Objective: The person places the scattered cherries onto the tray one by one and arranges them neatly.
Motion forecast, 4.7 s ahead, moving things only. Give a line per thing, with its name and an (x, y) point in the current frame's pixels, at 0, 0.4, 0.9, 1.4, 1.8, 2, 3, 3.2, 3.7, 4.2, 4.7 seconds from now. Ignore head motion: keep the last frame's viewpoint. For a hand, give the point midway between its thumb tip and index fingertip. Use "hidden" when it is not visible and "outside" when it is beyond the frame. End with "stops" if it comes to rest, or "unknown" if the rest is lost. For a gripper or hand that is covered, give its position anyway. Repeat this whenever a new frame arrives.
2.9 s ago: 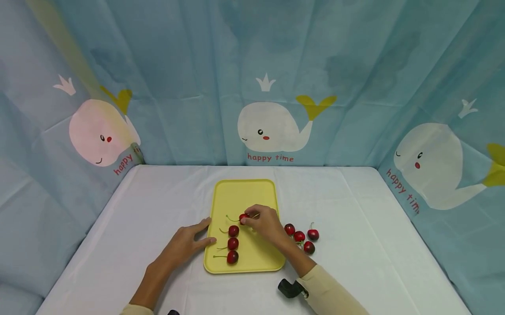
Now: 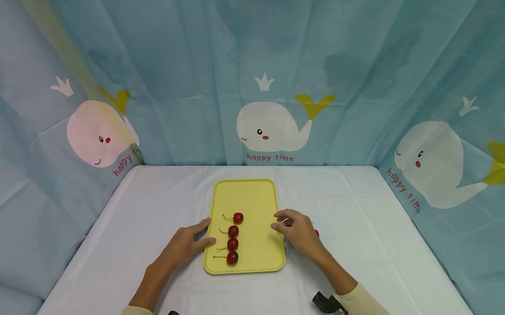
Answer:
red cherry with stem: (316, 233) (316, 233) (316, 233) (316, 233) (313, 233) (314, 233) (306, 229) (301, 229) (290, 233) (281, 238) (273, 245)
right hand: (268, 224) (279, 224) (293, 225) (305, 228) (308, 235) (308, 235) (301, 229) (295, 231) (283, 237) (275, 241) (267, 249)

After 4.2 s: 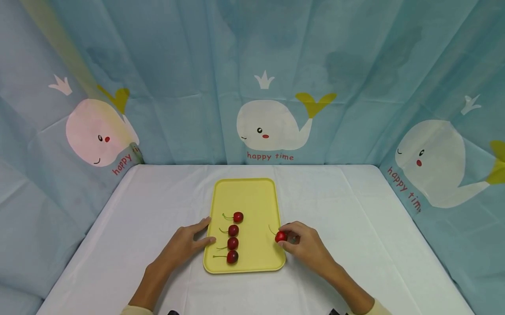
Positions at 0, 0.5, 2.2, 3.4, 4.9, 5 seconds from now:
red cherry with stem: (281, 237) (273, 245) (268, 252) stops
right hand: (275, 241) (267, 249) (265, 252) (294, 243) (302, 250) (302, 250)

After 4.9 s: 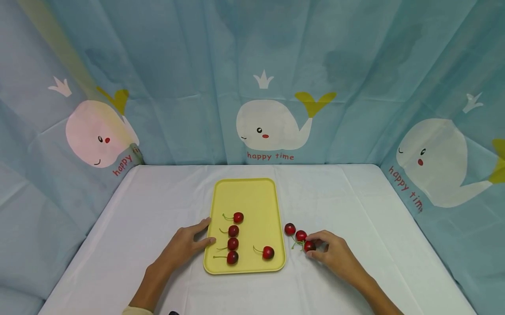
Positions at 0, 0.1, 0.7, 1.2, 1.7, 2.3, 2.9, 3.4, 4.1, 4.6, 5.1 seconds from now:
red cherry with stem: (310, 247) (310, 247) (307, 242) (299, 238) (290, 236) (281, 235) (273, 237) stops
right hand: (302, 250) (302, 250) (300, 246) (293, 241) (283, 239) (274, 238) (267, 240) (263, 241) (262, 240) (265, 238) (274, 237)

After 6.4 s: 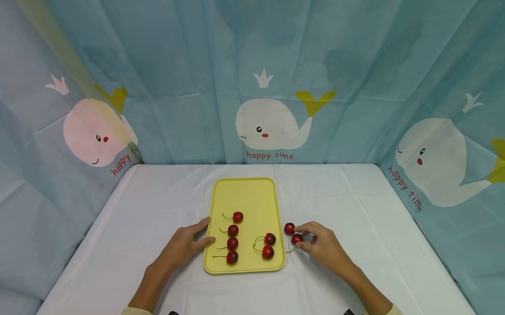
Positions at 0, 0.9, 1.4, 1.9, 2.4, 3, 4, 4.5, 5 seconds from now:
red cherry with stem: (297, 239) (298, 240) (298, 236) (292, 231) (284, 230) (275, 226) (267, 223) stops
right hand: (291, 241) (293, 244) (292, 239) (287, 236) (278, 233) (269, 230) (260, 226) stops

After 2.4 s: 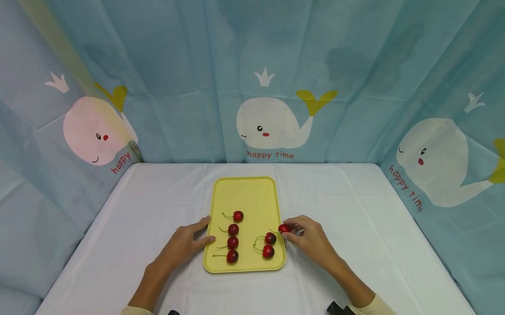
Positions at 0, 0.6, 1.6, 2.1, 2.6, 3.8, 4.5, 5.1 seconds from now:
red cherry with stem: (284, 229) (275, 226) (267, 223) stops
right hand: (278, 233) (269, 230) (260, 226) (260, 227) (261, 226) (281, 222) (285, 227) (287, 231)

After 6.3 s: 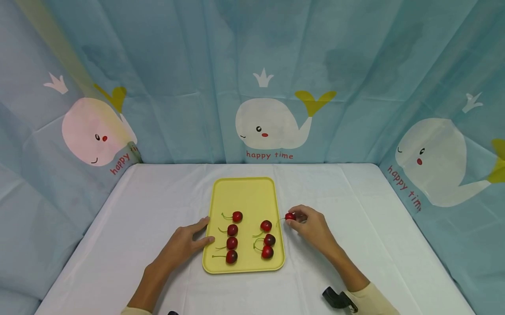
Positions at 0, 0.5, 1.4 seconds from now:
red cherry with stem: (290, 218) (280, 214) (269, 212)
right hand: (283, 220) (273, 216) (261, 214)

